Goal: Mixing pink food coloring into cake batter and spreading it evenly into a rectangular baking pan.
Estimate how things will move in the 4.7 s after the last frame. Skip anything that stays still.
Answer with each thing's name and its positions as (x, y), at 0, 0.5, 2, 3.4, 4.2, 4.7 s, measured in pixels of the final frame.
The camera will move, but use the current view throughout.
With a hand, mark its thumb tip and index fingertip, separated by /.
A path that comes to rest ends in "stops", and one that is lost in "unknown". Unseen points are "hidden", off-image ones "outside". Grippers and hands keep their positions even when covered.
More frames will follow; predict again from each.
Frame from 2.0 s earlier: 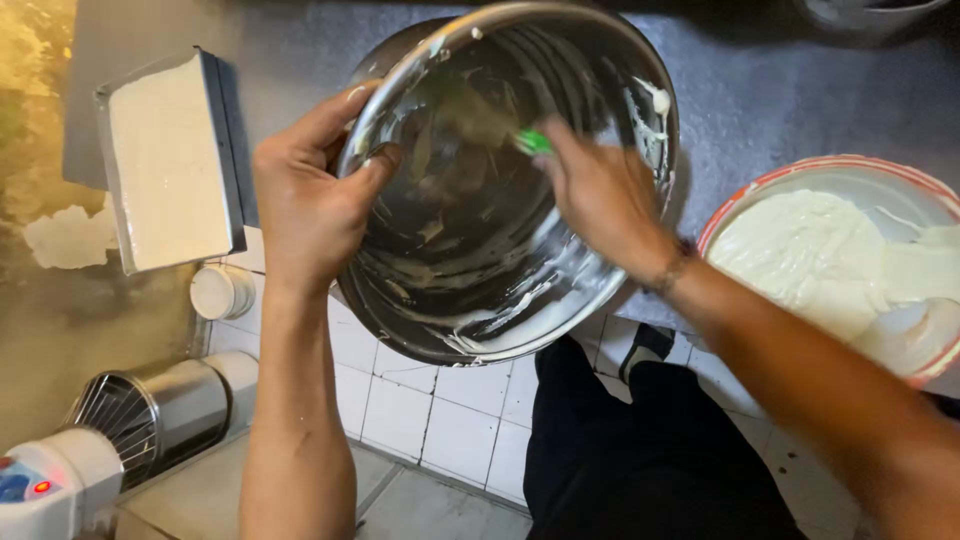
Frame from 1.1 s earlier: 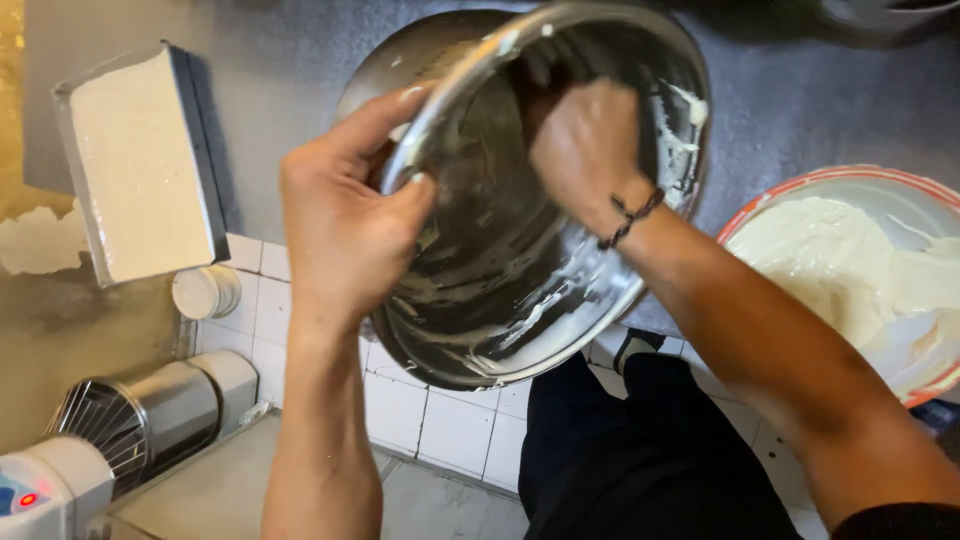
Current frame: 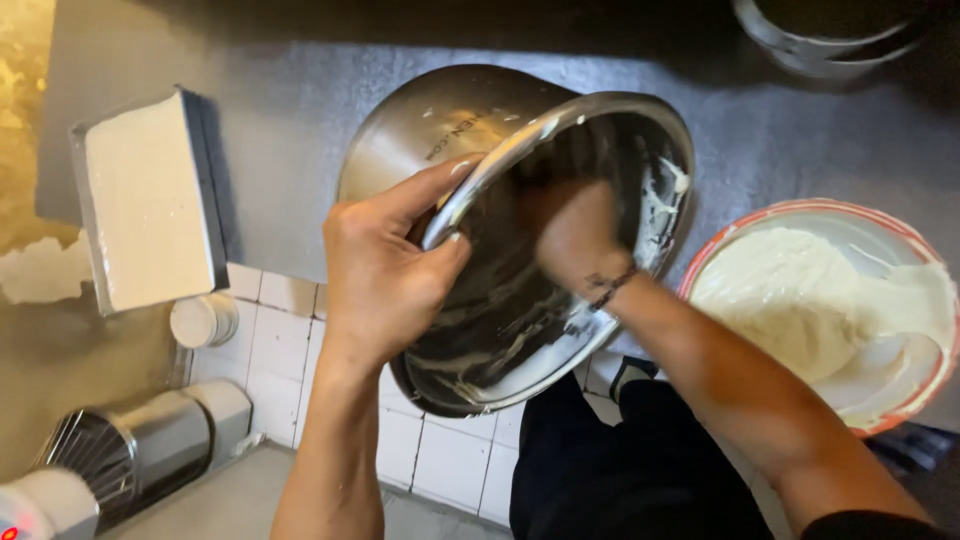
large steel mixing bowl: (518, 237) (518, 249) (533, 186) (477, 191) (435, 117) (456, 108)
green-handled spatula: hidden hidden (513, 167) (450, 232) (851, 305) outside
left hand: (445, 245)/(465, 165) (465, 247)/(482, 166) (358, 130)/(349, 108) (353, 251)/(315, 237) (285, 235)/(292, 191) (647, 299)/(623, 268)
right hand: (523, 206)/(536, 207) (553, 163)/(564, 168) (603, 215)/(579, 190) (511, 268)/(490, 244) (932, 374)/(935, 344) outside

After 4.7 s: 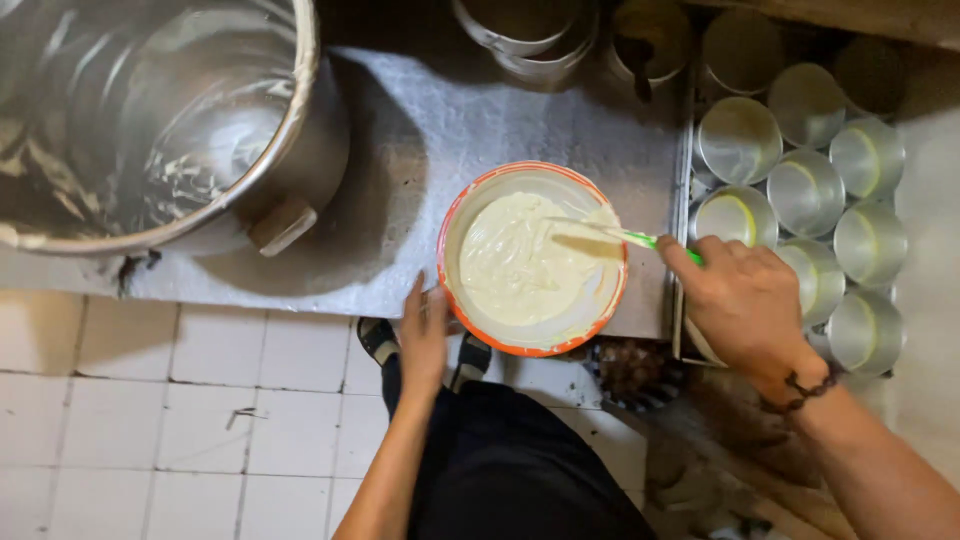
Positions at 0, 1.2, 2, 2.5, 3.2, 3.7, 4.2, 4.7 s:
green-handled spatula: (618, 234) (600, 252) (659, 225) stops
orange-rimmed plastic bowl: (533, 258) (527, 258) (584, 233) stops
grey wiping cloth: (123, 270) (123, 270) (123, 270) (191, 299) (384, 370) (777, 439) (896, 408) (959, 405)
left hand: (440, 298)/(422, 275) (467, 276)/(452, 244) (264, 277)/(241, 270) (275, 296)/(275, 295) (353, 255)/(376, 281) (733, 360)/(727, 352) (830, 394)/(865, 354) (834, 355)/(804, 355)
right hand: (695, 269)/(673, 236) (641, 266)/(622, 248) unknown

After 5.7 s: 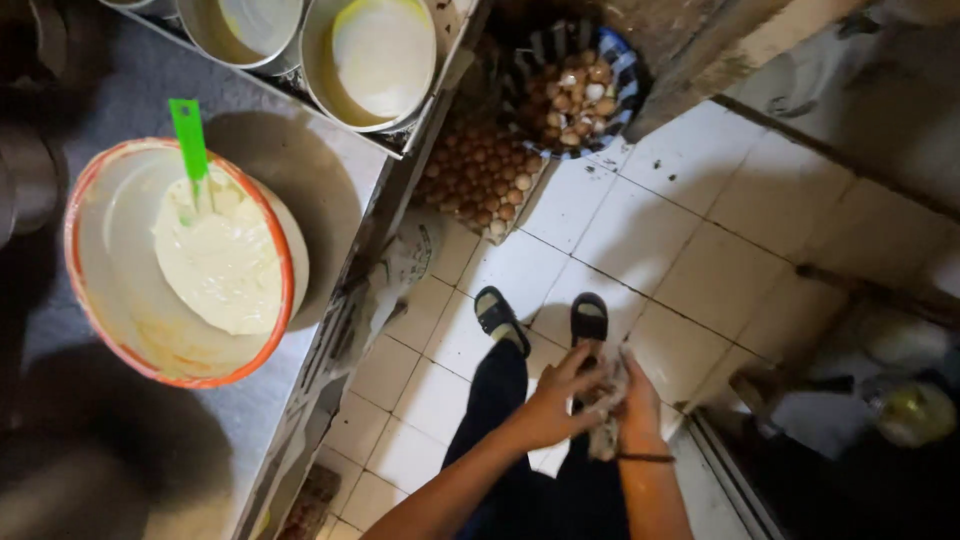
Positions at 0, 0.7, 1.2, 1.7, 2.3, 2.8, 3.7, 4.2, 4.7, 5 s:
grey wiping cloth: (606, 399) outside hidden hidden hidden hidden hidden hidden hidden hidden
small food coloring bottle: hidden hidden (526, 367) (408, 413) (197, 380) (26, 320) (75, 276) (80, 306) (172, 325) (362, 380)
right hand: (635, 354)/(611, 361) outside outside (421, 444)/(401, 406) (194, 369)/(167, 349) (206, 207)/(172, 181) (380, 133)/(360, 97) (394, 206)/(374, 176) (372, 334)/(358, 296) (354, 404)/(363, 330)

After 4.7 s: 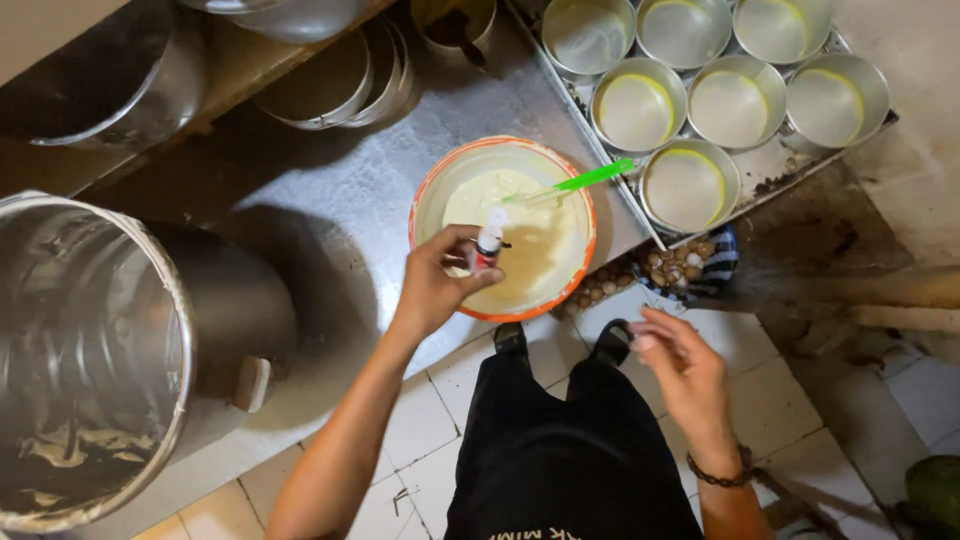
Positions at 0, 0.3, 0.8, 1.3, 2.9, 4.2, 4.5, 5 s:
green-handled spatula: (574, 183) (574, 183) (574, 183) (574, 183) (574, 183) (555, 226) (581, 205) (521, 195)
small food coloring bottle: (486, 249) (611, 374) (657, 443) (496, 270) hidden hidden hidden hidden
left hand: (503, 282)/(489, 239) (619, 411)/(610, 362) (654, 464)/(672, 431) (493, 262)/(485, 274) (552, 261)/(540, 261) (439, 264)/(430, 251) (439, 250)/(430, 237) (415, 223)/(415, 212)
right hand: (644, 341)/(644, 307) (606, 389)/(636, 335) (681, 426)/(671, 417) (737, 410)/(738, 377) outside (588, 213)/(594, 211) (608, 197)/(600, 193) (562, 217)/(557, 212)

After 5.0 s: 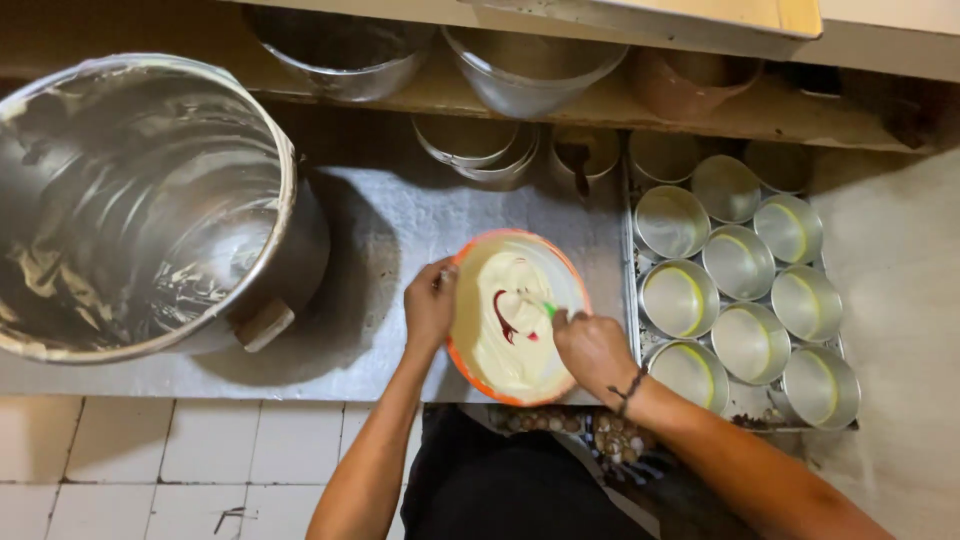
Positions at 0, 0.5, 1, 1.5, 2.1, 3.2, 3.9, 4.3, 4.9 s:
green-handled spatula: (543, 306) (528, 316) (525, 330) (521, 345) (536, 312) (544, 315) (558, 311) (548, 367) (512, 386)
left hand: (452, 274)/(454, 265) (459, 260)/(463, 251) (465, 260)/(468, 253) (461, 260)/(461, 254) (464, 257)/(463, 251) (466, 265)/(469, 259) (471, 267)/(474, 260) (459, 255)/(461, 250) (463, 254)/(464, 250)
right hand: (565, 341)/(560, 336) (544, 345)/(543, 344) (543, 352)/(545, 360) (540, 360)/(543, 362) (538, 351)/(548, 360) (540, 347)/(547, 356) (569, 334)/(567, 339) (553, 372)/(557, 377) (522, 391)/(524, 392)

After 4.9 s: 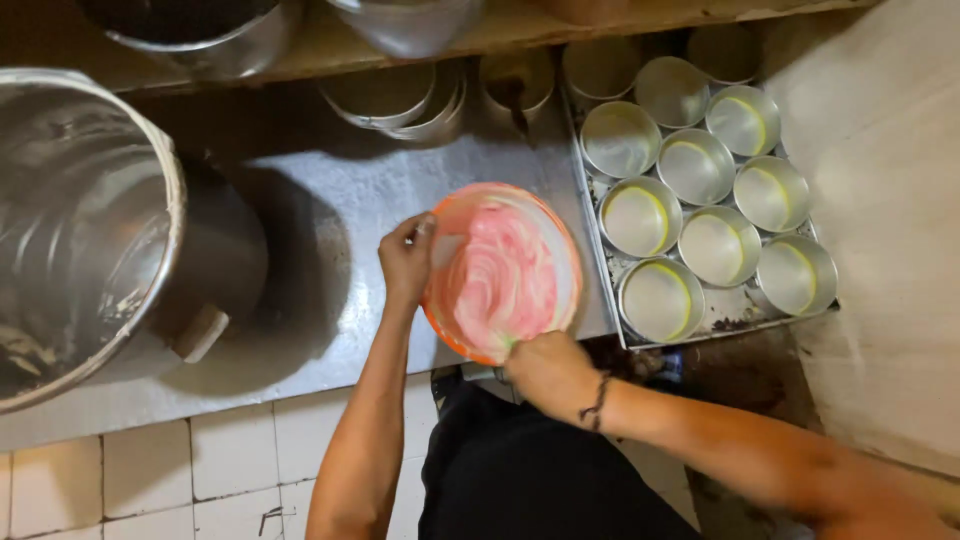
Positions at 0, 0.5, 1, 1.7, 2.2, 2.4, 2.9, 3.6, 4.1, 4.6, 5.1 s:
green-handled spatula: (507, 345) (558, 235) (545, 319) (517, 289) (496, 301) (498, 341) (562, 261) (548, 249) (527, 327) (533, 296) (540, 267)
orange-rimmed plastic bowl: (499, 273) (501, 284) (506, 264) (510, 284) (522, 287) (513, 282) (493, 280) (491, 279) (501, 271) (495, 263) (513, 271)
left hand: (432, 220)/(433, 215) (452, 230)/(453, 221) (440, 223)/(440, 216) (452, 225)/(450, 217) (458, 225)/(457, 218) (452, 222)/(453, 217) (452, 230)/(452, 222) (436, 225)/(435, 221) (434, 225)/(434, 222) (433, 221)/(434, 217) (453, 223)/(456, 217)
right hand: (519, 348)/(521, 348) (576, 261)/(579, 273) (553, 336)/(563, 341) (527, 314)/(538, 329) (517, 329)/(525, 331) (523, 346)/(530, 356) (576, 281)/(580, 289) (567, 280)/(571, 285) (542, 340)/(549, 347) (538, 316)/(545, 324) (552, 291)/(556, 298)

